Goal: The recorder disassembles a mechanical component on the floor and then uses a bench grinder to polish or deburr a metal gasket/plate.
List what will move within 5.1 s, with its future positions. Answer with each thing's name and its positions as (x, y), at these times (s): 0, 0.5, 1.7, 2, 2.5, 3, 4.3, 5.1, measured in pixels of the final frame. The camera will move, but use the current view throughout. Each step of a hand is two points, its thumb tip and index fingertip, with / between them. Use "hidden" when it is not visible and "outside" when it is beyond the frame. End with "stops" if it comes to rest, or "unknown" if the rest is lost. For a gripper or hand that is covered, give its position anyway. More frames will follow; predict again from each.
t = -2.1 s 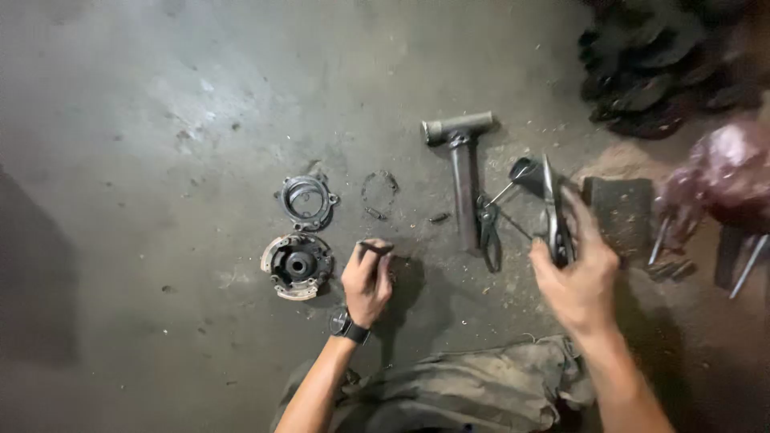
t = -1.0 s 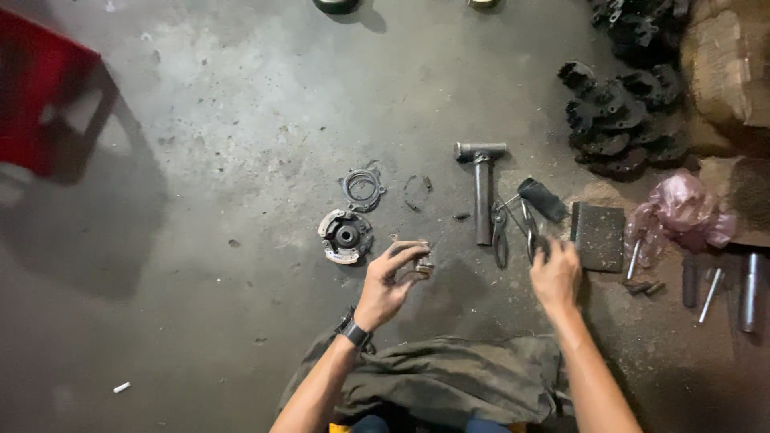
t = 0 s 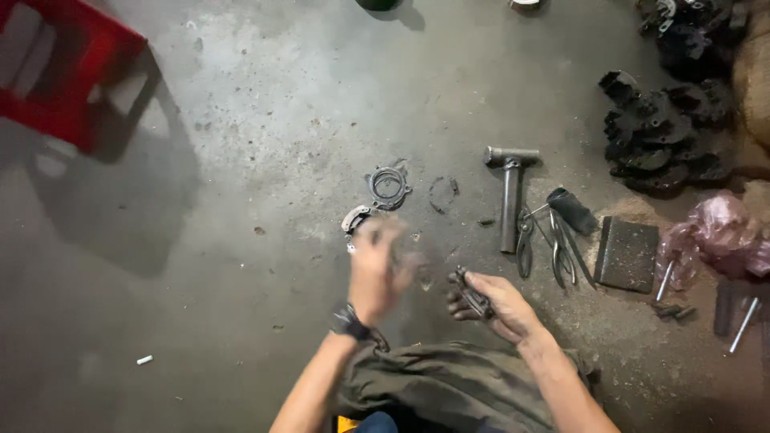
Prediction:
round centrifugal clutch assembly: (361, 226) (416, 249) (427, 240) stops
curved clutch shoe: (475, 300) (487, 293) (468, 264) (453, 265) (465, 243) (444, 237) stops
dark-handled pliers: (525, 243) (525, 243) (525, 243) (525, 243) (525, 243) (525, 243) (526, 234) (475, 241)
small dark coil spring: (486, 223) (486, 223) (486, 223) (486, 223) (486, 223) (486, 223) (421, 235) (416, 227)
left hand: (422, 267)/(405, 225) (431, 274)/(399, 231) (438, 270)/(409, 226) (434, 270)/(408, 224) (431, 270)/(409, 224) (421, 276)/(408, 220) (416, 238)/(425, 233) (409, 232)/(414, 219)
right hand: (472, 277)/(455, 282) (497, 277)/(483, 276) (461, 269)/(466, 242) (450, 275)/(450, 247) (466, 251)/(473, 224) (452, 235)/(451, 225) (516, 247)/(536, 245) (469, 255)/(459, 255)

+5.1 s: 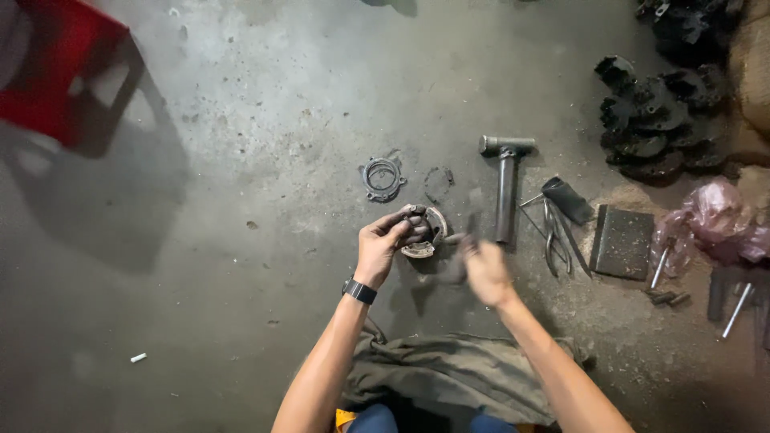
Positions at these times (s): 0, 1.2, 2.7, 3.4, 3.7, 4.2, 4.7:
dark-handled pliers: (470, 231) (446, 249) (438, 255) stops
small dark coil spring: (411, 218) (406, 220) (423, 232) (421, 232) (421, 232) hidden hidden
left hand: (404, 223)/(409, 209) (398, 224)/(403, 214) (415, 239)/(420, 226) (414, 239)/(418, 226) (412, 239)/(416, 228) (405, 232)/(414, 215) (407, 228)/(408, 209)
right hand: (465, 245)/(455, 245) (443, 270)/(432, 259) (435, 266)/(442, 271) (431, 261)/(432, 278) (429, 268)/(431, 280) (435, 264)/(439, 279) (433, 264)/(432, 276)

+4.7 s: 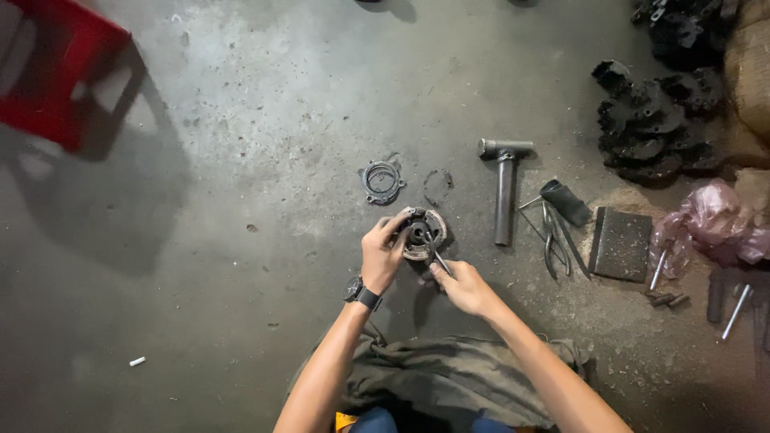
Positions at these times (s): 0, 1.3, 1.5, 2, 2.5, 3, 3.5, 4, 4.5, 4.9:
dark-handled pliers: (438, 257) (438, 261) (439, 259) (435, 261) (450, 253) (471, 241) (474, 228) (449, 231) (463, 223) (490, 235)
left hand: (407, 232)/(407, 213) (414, 246)/(421, 233) (414, 247)/(423, 233) (413, 247)/(420, 235) (416, 238)/(416, 232) (430, 258)/(428, 253) (426, 250)/(428, 236) (427, 249)/(431, 234) (428, 245)/(423, 230) (436, 259)/(399, 213)
right hand: (432, 267)/(432, 279) (435, 271)/(444, 282) (433, 269)/(443, 283) (428, 275)/(431, 282) (445, 261)/(439, 260) (466, 252)/(469, 245) (462, 223)/(464, 217) (436, 225)/(441, 224) (443, 218)/(445, 211) (476, 229)/(485, 244)

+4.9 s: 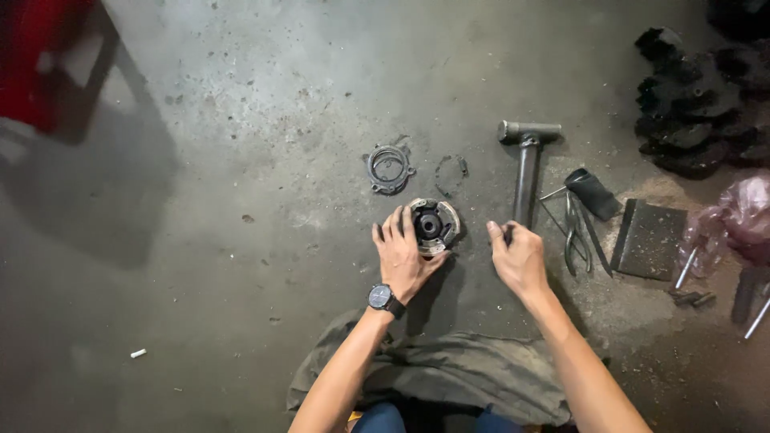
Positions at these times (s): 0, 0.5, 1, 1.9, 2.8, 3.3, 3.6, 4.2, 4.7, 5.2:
dark-handled pliers: (507, 232) (548, 211) (610, 203) (514, 215) (473, 242) (487, 226) (499, 225) (460, 223) (482, 221) (510, 227)
thin metal rod: (556, 220) (549, 217) (542, 214) hidden (474, 263) stops
small dark coil spring: (443, 191) (443, 191) (443, 191) (443, 191) (443, 191) (443, 191) (443, 191) (443, 191) (443, 191) (422, 195)
left hand: (446, 256)/(407, 207) (436, 246)/(417, 214) (440, 242)/(437, 230) (440, 240)/(437, 223) (456, 261)/(449, 250) (436, 250)/(431, 239) (440, 244)/(436, 233) (437, 247)/(437, 233) (428, 248)/(390, 221) (443, 194)/(445, 191)
right hand: (491, 225)/(500, 240) (540, 224)/(561, 212) (608, 194)/(625, 189) (470, 228)/(469, 220) (462, 251)/(459, 249) (486, 219)/(477, 228) (500, 202)/(492, 212) (441, 218)/(452, 221) (471, 207)/(476, 214) (513, 225)/(518, 215)

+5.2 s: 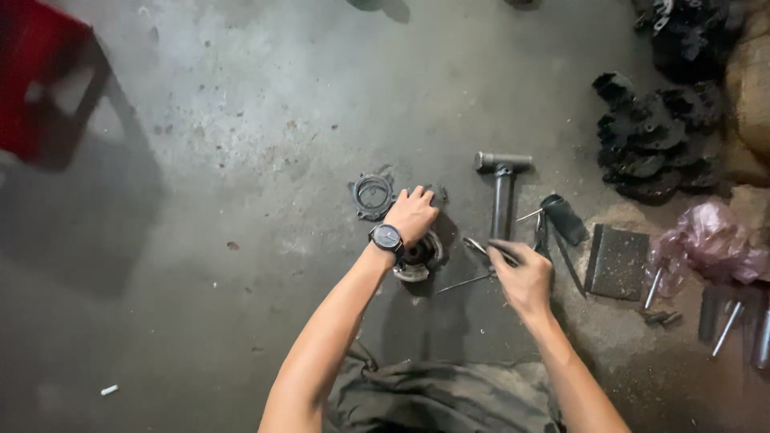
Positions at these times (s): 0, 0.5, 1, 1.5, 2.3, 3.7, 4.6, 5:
dark-handled pliers: (488, 251) (509, 246) (428, 270) (430, 269) (432, 273) stops
small dark coil spring: (404, 222) (382, 225) (407, 235) (416, 243) (408, 244) (419, 252) hidden hidden
left hand: (425, 220)/(427, 218) (385, 231)/(384, 218) (395, 241)/(396, 227) (405, 258)/(413, 244) (399, 246)/(401, 235) (407, 261)/(416, 247) (402, 249)/(403, 234) (393, 241)/(397, 230)
right hand: (492, 249)/(496, 240) (481, 259)/(470, 249) (427, 285)/(421, 287) (430, 286)/(436, 290) (432, 287)/(431, 279) (424, 293)/(420, 288) (430, 282)/(428, 298) (426, 287)/(434, 302)

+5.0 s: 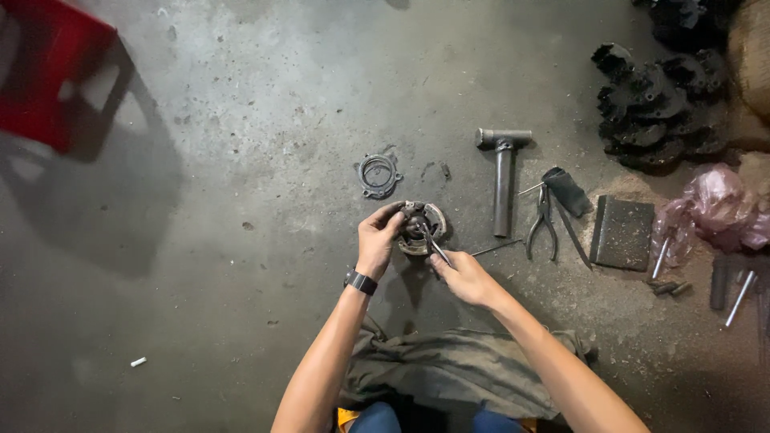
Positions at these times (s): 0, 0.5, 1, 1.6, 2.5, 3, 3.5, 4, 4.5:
dark-handled pliers: (438, 249) (436, 248) (438, 249) (438, 245) (439, 245) (455, 233) (445, 212) (488, 226) (482, 215)
left hand: (400, 215)/(403, 205) (413, 228)/(415, 215) (411, 236)/(419, 221) (415, 233)/(422, 219) (417, 228)/(422, 214) (431, 254)/(431, 246) (396, 269)/(396, 267) (415, 234)/(410, 223) (433, 233)/(432, 221)
right hand: (433, 258)/(441, 274) (433, 258)/(441, 266) (436, 258)/(440, 261) (431, 260)/(440, 266) (434, 258)/(435, 257) (446, 248)/(443, 240) (445, 224)/(444, 215) (488, 231)/(489, 218) (468, 207)/(471, 204)

